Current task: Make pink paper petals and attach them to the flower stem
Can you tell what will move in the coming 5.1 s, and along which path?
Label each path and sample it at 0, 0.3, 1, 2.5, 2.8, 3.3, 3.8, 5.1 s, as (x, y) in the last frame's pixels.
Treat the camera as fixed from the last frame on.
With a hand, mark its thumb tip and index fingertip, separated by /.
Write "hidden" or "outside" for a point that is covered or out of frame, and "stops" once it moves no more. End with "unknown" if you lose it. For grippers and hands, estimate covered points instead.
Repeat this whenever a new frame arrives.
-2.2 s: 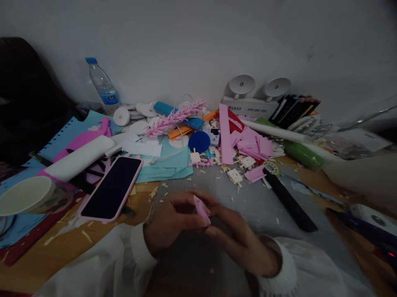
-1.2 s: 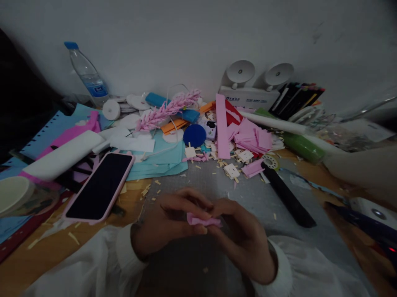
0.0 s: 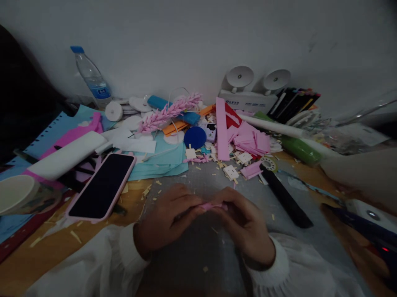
pink paper petal: (210, 206) (205, 207) (212, 209) (209, 214) (208, 215) (211, 209) (205, 211) (208, 209)
left hand: (203, 210)/(208, 205) (203, 206)/(202, 217) (204, 211)/(206, 216) (201, 215)/(203, 223) (203, 212)/(203, 225) (200, 208)/(204, 216) (202, 211)/(200, 218) (204, 210)/(203, 220)
right hand: (213, 208)/(211, 208) (214, 209)/(209, 211) (217, 204)/(209, 214) (207, 215)/(209, 225) (209, 216)/(206, 221) (204, 212)/(205, 215) (205, 207)/(208, 216) (205, 209)/(211, 211)

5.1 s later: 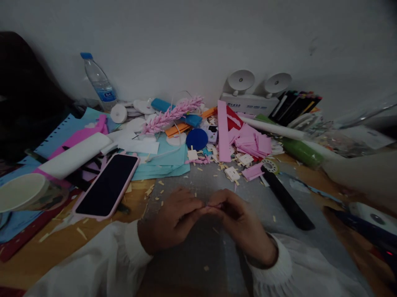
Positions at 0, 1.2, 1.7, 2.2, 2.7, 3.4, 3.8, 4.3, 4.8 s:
pink paper petal: (210, 208) (214, 212) (208, 211) (209, 225) (208, 214) (209, 230) (206, 222) (208, 228) (209, 230)
left hand: (205, 209)/(204, 219) (205, 216)/(214, 212) (207, 214)/(209, 208) (208, 213)/(204, 235) (211, 224)/(213, 219) (211, 220)/(196, 245) (210, 225)/(208, 222) (215, 237)/(212, 244) (212, 227)/(196, 259)
right hand: (206, 208)/(212, 210) (210, 196)/(216, 228) (210, 211)/(209, 225) (211, 228)/(211, 236) (213, 215)/(209, 228) (209, 233)/(212, 241) (211, 221)/(207, 233) (210, 231)/(214, 241) (209, 233)/(213, 238)

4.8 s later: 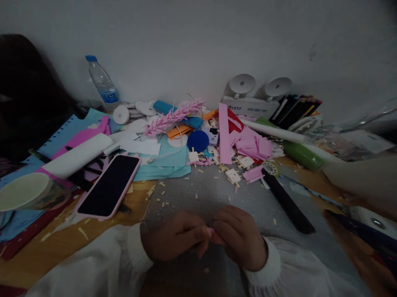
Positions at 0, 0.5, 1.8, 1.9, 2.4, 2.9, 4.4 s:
pink paper petal: (211, 232) (211, 223) (208, 212) (208, 212) (210, 209) (210, 217) (192, 163)
left hand: (214, 228)/(197, 261) (213, 219)/(199, 247) (206, 207)/(206, 220) (210, 212)/(210, 217) (208, 212)/(216, 206) (208, 213)/(206, 234) (194, 166)/(198, 160)
right hand: (211, 234)/(214, 239) (211, 225)/(206, 226) (211, 216)/(204, 212) (211, 215)/(205, 212) (219, 196)/(221, 227) (215, 216)/(219, 234) (230, 184)/(230, 198)

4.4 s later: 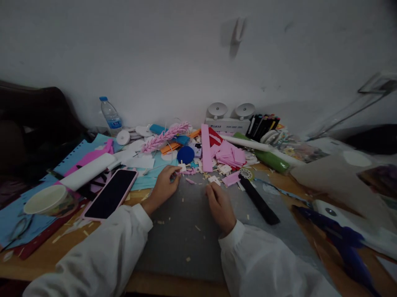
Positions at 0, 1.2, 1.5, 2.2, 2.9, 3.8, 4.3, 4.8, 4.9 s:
pink paper rectangle: hidden hidden hidden (222, 144) (206, 186) (197, 201) (183, 197) stops
white tissue sheet: (141, 163) (141, 163) (141, 163) (141, 163) (141, 163) (133, 158) (183, 212) (193, 232) (193, 235)
left hand: (181, 175)/(184, 170) (188, 172)/(189, 174) (211, 163)/(213, 160) (221, 145)/(217, 149) (201, 193)/(198, 204) (129, 158)/(126, 161) (181, 213)/(184, 213) (187, 204)/(186, 211) (188, 205)/(185, 215)
right hand: (207, 186)/(208, 198) (203, 187)/(204, 198) (205, 187)/(214, 199) (211, 182)/(217, 195) (209, 185)/(208, 184) (195, 196)/(201, 204) (197, 199)/(194, 200) (187, 205)/(190, 203) (188, 205)/(188, 206)

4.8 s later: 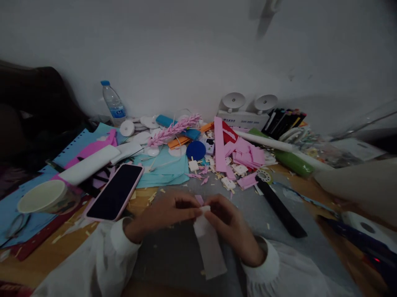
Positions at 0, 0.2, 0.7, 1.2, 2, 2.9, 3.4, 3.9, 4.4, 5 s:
pink paper rectangle: (199, 200) (199, 201) (198, 202) (198, 201) (199, 208) (202, 206) (200, 208) (199, 210) (196, 204) (198, 200)
white tissue sheet: (210, 244) (210, 246) (210, 248) (197, 213) (135, 162) (130, 165) stops
small white tissue strip: hidden hidden hidden hidden (194, 217) (212, 201) (199, 204) (197, 199) (197, 197) (202, 217)
left hand: (203, 211)/(200, 218) (204, 212)/(200, 222) (202, 217)/(201, 225) (191, 187)/(187, 187) (122, 155)/(118, 152) (204, 218)/(203, 214) (197, 196)/(199, 206) (193, 194)/(200, 206) (196, 199)/(201, 202) (206, 214)/(207, 217)
right hand: (203, 212)/(205, 209) (202, 211)/(202, 211) (204, 212)/(203, 217) (204, 217)/(204, 224) (210, 215)/(211, 218) (218, 204)/(218, 205) (207, 213)/(208, 213) (203, 213)/(203, 214) (205, 209)/(201, 209) (203, 212)/(204, 207)

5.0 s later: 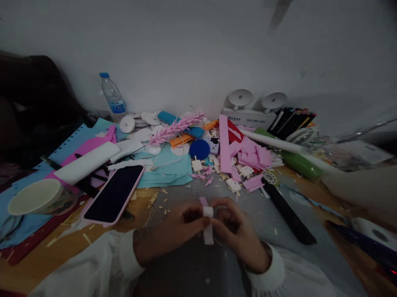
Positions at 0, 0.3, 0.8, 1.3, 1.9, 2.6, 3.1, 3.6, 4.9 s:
small white tissue strip: (208, 223) (212, 226) (206, 213) (205, 212) (209, 212) (208, 214) (208, 218) (207, 212) (207, 210)
left hand: (212, 219)/(214, 222) (213, 227)/(208, 238) (207, 209)/(207, 218) (202, 206)/(202, 214) (209, 214)/(209, 214) (208, 215)/(212, 217) (208, 213)/(212, 219) (208, 216)/(211, 215) (205, 212)/(209, 211)
right hand: (209, 217)/(210, 211) (212, 208)/(215, 214) (208, 216)/(208, 218) (210, 220)/(203, 217) (218, 213)/(209, 210) (209, 214)/(209, 215) (214, 215)/(209, 217) (207, 211)/(209, 215) (208, 210)/(207, 212)

